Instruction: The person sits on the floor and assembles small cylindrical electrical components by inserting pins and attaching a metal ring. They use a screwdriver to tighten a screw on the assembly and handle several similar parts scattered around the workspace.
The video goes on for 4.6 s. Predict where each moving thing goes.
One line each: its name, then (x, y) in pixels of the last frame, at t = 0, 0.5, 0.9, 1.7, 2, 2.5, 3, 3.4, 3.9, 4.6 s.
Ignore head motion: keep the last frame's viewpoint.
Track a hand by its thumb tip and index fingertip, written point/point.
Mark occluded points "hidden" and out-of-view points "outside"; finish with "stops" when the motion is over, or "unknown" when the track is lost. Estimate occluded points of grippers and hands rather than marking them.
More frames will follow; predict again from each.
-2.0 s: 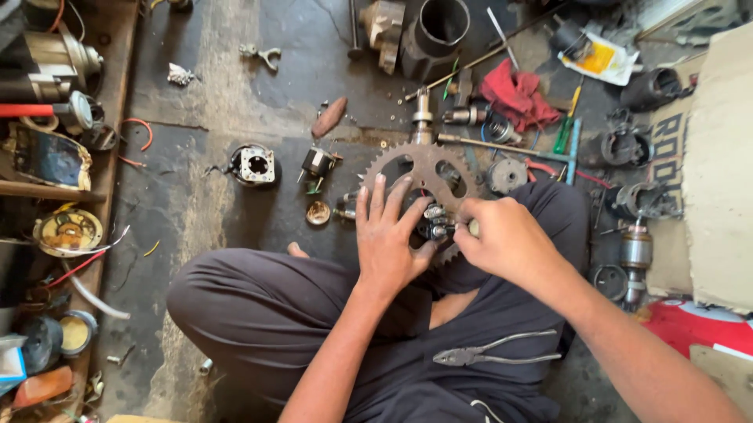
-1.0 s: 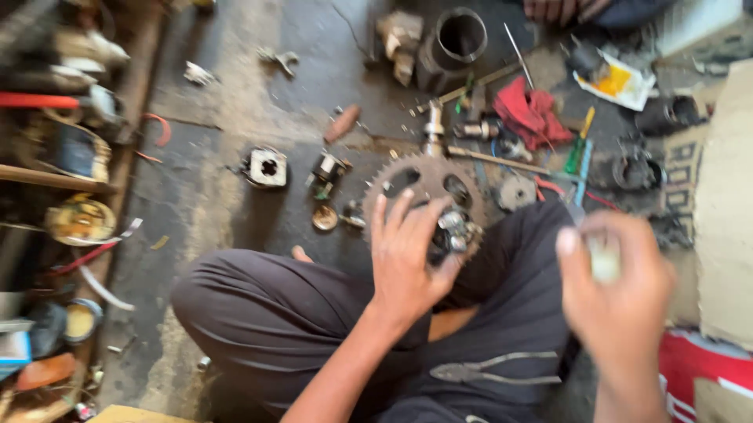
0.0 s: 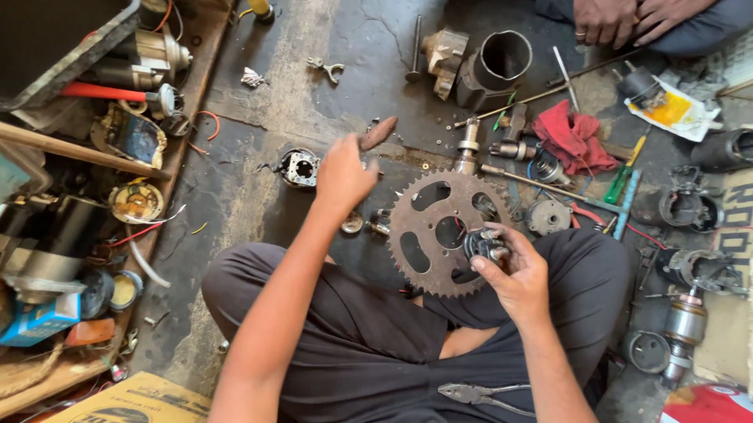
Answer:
black solenoid cap with terminal bolts: (486, 247) (493, 243) (504, 240) (510, 243) (510, 242) (511, 243) (512, 242) (514, 241) (523, 236) (496, 239)
black cylindrical solenoid body with silver end: (364, 167) (365, 155) (438, 224) (453, 237) (449, 240) (461, 267) (470, 274) (464, 271) stops
left hand: (391, 151)/(366, 121) (393, 163)/(361, 134) (456, 251)/(449, 194) (461, 269)/(463, 212) (460, 271)/(455, 217) (477, 294)/(464, 242) (483, 293)/(463, 250) (468, 293)/(462, 244) (431, 249)/(419, 212) (394, 164)/(374, 157)
right hand: (473, 258)/(485, 223) (480, 245)/(493, 215) (501, 243)/(503, 216) (514, 242)/(510, 219) (515, 244)/(510, 217) (515, 245)/(509, 221) (516, 243)/(511, 219) (521, 242)/(512, 219) (515, 241)/(532, 216) (472, 245)/(512, 217)

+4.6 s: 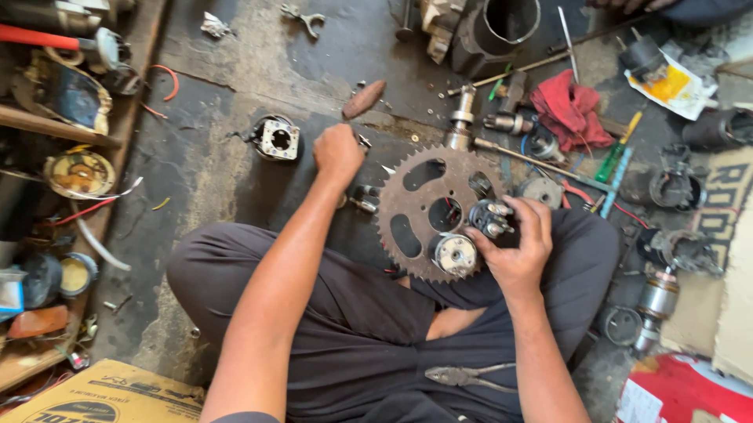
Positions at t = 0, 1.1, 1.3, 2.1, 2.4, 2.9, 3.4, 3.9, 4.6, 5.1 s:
metal pin with copper contact plate: (364, 142) (502, 255) (485, 251) (458, 258) stops
left hand: (382, 134)/(359, 126) (471, 271)/(474, 239) (442, 224)/(443, 204) (446, 260)/(451, 222) (453, 262)/(460, 231) stops
right hand: (464, 224)/(508, 196) (507, 269)/(508, 243) (489, 266)/(493, 245) (475, 272)/(466, 252) (478, 261)/(482, 244) (479, 252)/(476, 240) (477, 251)/(471, 237) stops

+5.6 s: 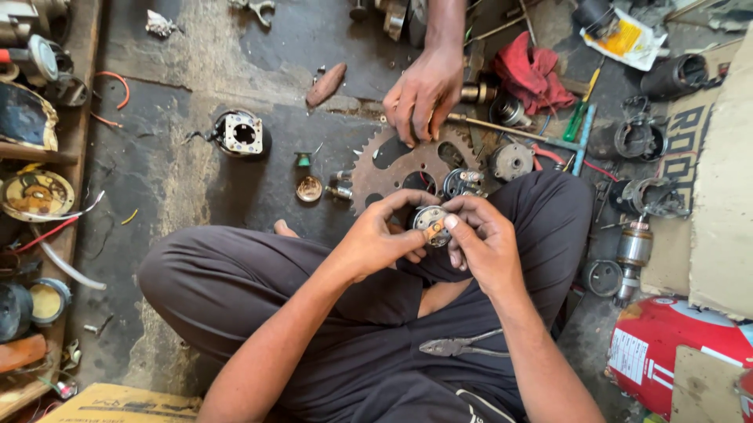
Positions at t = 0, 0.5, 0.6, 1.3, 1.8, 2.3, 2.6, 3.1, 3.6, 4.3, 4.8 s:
black cylindrical solenoid body with silver end: (432, 226) (431, 226) (432, 226) (432, 227) (433, 225) (432, 224) (434, 213) (442, 216) (426, 205) (421, 202) (419, 197)
metal pin with copper contact plate: (434, 229) (432, 231) (433, 231) (432, 231) (433, 227) (434, 223) (434, 212) (437, 213) hidden hidden (414, 190)
left hand: (428, 235)/(436, 203) (427, 254)/(436, 203) (427, 257)/(437, 203) (427, 256)/(439, 203) (429, 251)/(428, 185) (430, 249)/(439, 222) (434, 241)/(439, 206) (453, 245)/(440, 210) (401, 183)/(432, 201) (393, 182)/(421, 198) (436, 222)/(410, 184)
right hand: (450, 218)/(445, 209) (441, 227)/(444, 211) (441, 228)/(445, 210) (441, 227)/(446, 209) (445, 224)/(446, 208) (478, 220)/(457, 213) (477, 221)/(461, 215) (489, 226)/(489, 210) (442, 236)/(450, 184) (436, 217)/(437, 183) (466, 227)/(465, 199)

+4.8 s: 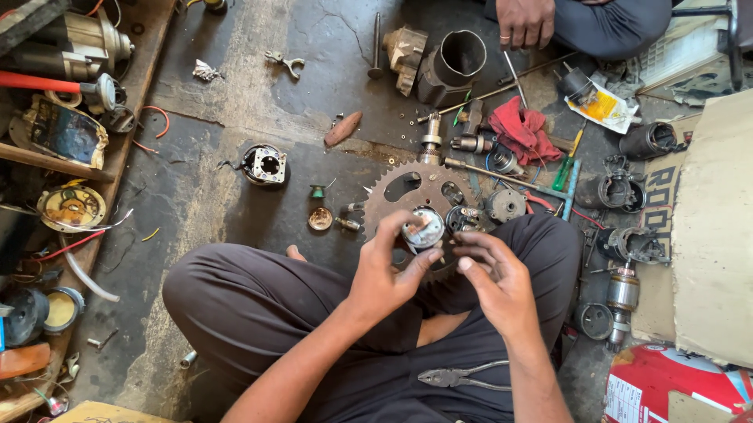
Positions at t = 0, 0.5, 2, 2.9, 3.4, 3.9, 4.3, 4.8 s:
black cylindrical solenoid body with silver end: (422, 230) (430, 237) (436, 256) stops
metal pin with copper contact plate: (418, 223) (428, 232) (436, 257) stops
left hand: (436, 253)/(415, 218) (440, 261)/(428, 226) (428, 274)/(427, 248) stops
right hand: (463, 261)/(462, 236) (482, 270)/(481, 248) (452, 266)/(455, 249) (447, 269)/(450, 250) unknown

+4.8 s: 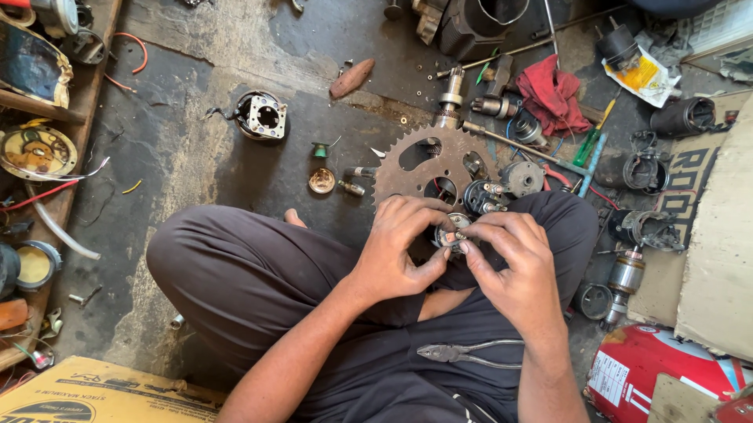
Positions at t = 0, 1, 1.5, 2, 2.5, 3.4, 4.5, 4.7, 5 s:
small metal retaining ring: hidden (461, 235) (459, 236) (460, 236) (460, 234) (461, 235) (492, 236) (518, 249) (505, 255)
right hand: (463, 249)/(469, 230) (462, 249)/(471, 227) (464, 247)/(467, 229) (462, 240)/(468, 227) (460, 242)/(469, 225) (466, 241)/(471, 228) (492, 244)/(501, 230) (522, 251)/(523, 243) (511, 259)/(515, 255)

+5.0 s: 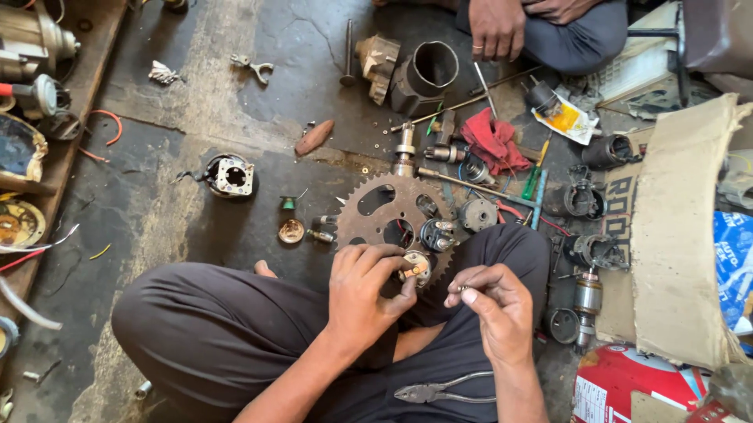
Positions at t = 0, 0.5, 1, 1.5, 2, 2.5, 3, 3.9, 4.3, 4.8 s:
metal pin with copper contact plate: (414, 270) (411, 270) (363, 236) (382, 244) (410, 270) (420, 287) (425, 295) (423, 300) (424, 289) (425, 278)
small metal retaining ring: (462, 288) (455, 288) (449, 278) (448, 278) hidden hidden hidden hidden hidden hidden
left hand: (409, 280)/(403, 266) (404, 276)/(397, 263) (349, 240)/(365, 235) (373, 251)/(378, 244) (403, 277)/(402, 268) (410, 284)/(411, 281) (416, 307)/(417, 280) (414, 306)/(416, 288) (412, 303)/(414, 279) (411, 288)/(414, 267)
right hand: (469, 292)/(472, 287) (462, 293)/(467, 287) (456, 285)/(454, 273) (457, 281)/(449, 271) (458, 278)/(454, 292) (425, 293)/(433, 275) (433, 299)/(440, 285) (421, 318)/(432, 280) (420, 309)/(440, 280) (415, 293)/(441, 271)

